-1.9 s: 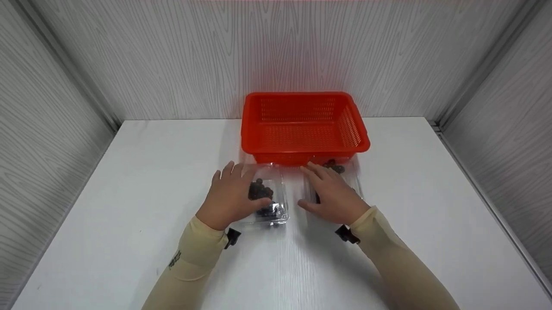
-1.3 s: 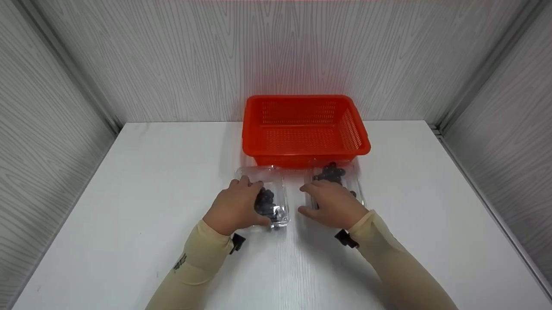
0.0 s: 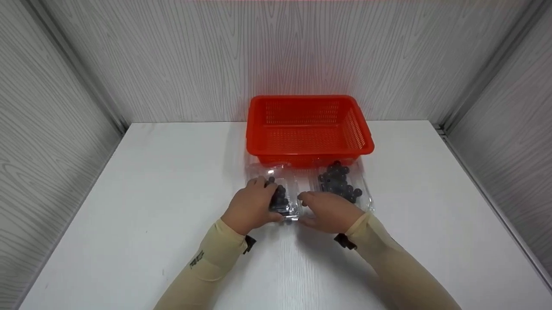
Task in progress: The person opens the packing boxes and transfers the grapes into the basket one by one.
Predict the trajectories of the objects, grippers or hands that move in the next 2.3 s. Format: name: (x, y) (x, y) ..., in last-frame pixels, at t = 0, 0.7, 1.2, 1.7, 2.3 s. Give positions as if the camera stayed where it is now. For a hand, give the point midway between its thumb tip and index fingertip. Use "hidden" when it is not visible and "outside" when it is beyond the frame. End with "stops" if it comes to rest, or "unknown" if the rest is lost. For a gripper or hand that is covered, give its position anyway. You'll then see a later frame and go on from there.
clear plastic clamshell box: (273, 193) (277, 195) (288, 194) (288, 194) (295, 194)
clear plastic clamshell box of grapes: (342, 187) (344, 186) (357, 187) (359, 187) (370, 188)
bunch of dark grapes: (277, 196) (281, 196) (294, 196) stops
left hand: (275, 201) (279, 202) (292, 200) stops
right hand: (294, 207) (298, 209) (310, 207) (309, 203) (316, 208)

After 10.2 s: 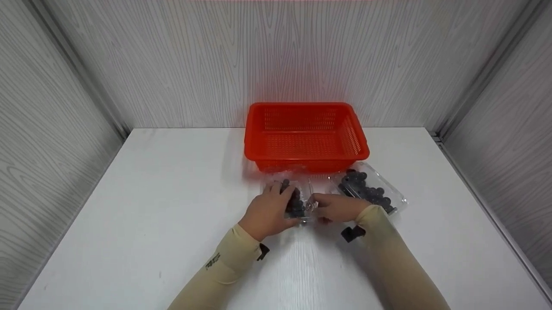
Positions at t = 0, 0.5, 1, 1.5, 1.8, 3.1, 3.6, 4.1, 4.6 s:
left hand: (295, 199) (292, 201) (293, 203) (297, 203) (303, 201) (305, 203) (305, 199) (305, 205) (308, 206)

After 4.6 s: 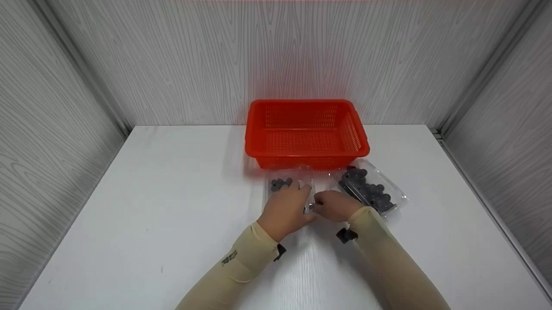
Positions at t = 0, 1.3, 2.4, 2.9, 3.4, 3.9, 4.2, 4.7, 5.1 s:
clear plastic clamshell box: (288, 195) (288, 195) (289, 197) (291, 196) (289, 196) (287, 199) (281, 200) (275, 200) (273, 201)
left hand: (308, 202) (308, 190) (301, 183) (305, 185) (306, 189) (282, 182) (243, 181) (223, 194) (229, 201)

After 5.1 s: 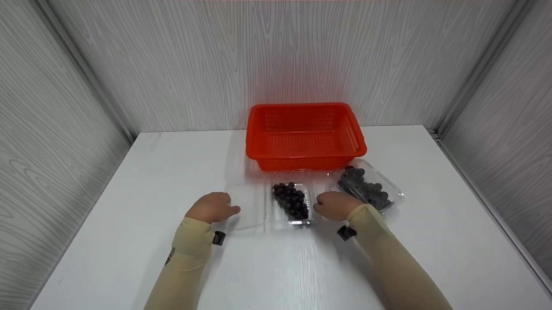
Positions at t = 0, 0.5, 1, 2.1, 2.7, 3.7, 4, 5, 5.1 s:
right hand: (316, 206) (315, 206) (316, 206) (316, 203) (315, 198) (312, 197) stops

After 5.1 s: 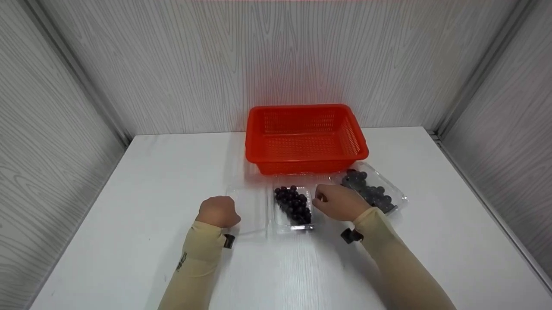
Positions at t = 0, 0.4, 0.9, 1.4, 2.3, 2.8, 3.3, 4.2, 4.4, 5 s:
bunch of dark grapes: (293, 204) (293, 204) (293, 204) (293, 204) (293, 204) (293, 204) (293, 204) (292, 204) (292, 204) (292, 193)
left hand: (227, 216) (227, 216) (228, 216) (229, 216) (228, 214) (228, 214) (229, 214) (230, 215) (230, 214) (232, 203)
right hand: (313, 199) (310, 199) (305, 200) (295, 203) (292, 199) (291, 198) (291, 199) (288, 199) (288, 200) (291, 191)

